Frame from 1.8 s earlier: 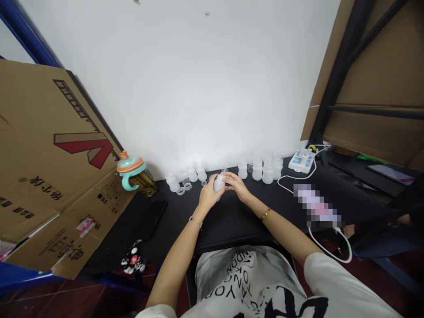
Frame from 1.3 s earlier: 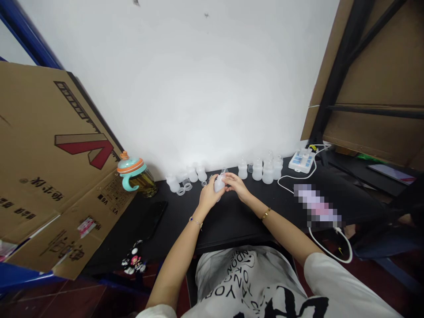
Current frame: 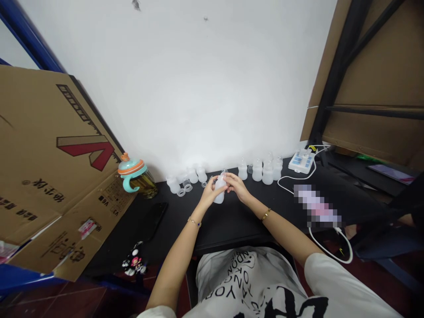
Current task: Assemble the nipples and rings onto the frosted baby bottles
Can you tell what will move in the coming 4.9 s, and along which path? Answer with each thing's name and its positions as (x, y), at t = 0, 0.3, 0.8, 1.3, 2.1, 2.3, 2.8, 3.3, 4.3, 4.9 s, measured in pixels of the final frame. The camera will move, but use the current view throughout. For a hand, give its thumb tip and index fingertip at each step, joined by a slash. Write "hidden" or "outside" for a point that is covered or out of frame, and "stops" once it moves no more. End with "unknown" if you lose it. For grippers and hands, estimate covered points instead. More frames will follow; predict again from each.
left hand: (227, 186)/(220, 177) (227, 187)/(222, 178) (227, 187)/(221, 179) (226, 189)/(222, 180) (227, 189)/(223, 182) (227, 190)/(223, 182) (227, 191)/(222, 181) (227, 191)/(221, 179) (227, 190)/(221, 179) (223, 187)/(221, 188)

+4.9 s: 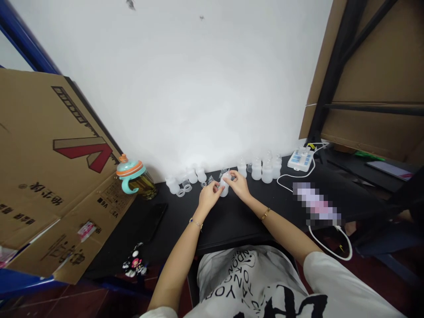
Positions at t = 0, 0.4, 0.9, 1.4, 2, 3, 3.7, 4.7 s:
right hand: (225, 178)/(227, 174) (222, 182)/(222, 174) (223, 180)/(222, 171) (226, 178)/(226, 169) (228, 177)/(230, 164) (223, 192)/(219, 197) (243, 170)/(238, 170) (226, 179)/(225, 182)

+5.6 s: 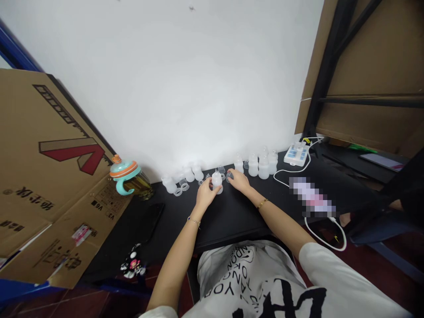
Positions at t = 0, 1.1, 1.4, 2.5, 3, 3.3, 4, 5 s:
left hand: (220, 186)/(215, 180) (220, 186)/(215, 180) (220, 186)/(215, 180) (220, 186)/(216, 180) (219, 186)/(215, 179) (217, 183)/(212, 176) (215, 178)/(214, 177) (217, 180)/(216, 179)
right hand: (229, 178)/(226, 172) (229, 167)/(227, 171) (231, 166)/(228, 172) (231, 166)/(228, 168) (230, 167)/(226, 169) stops

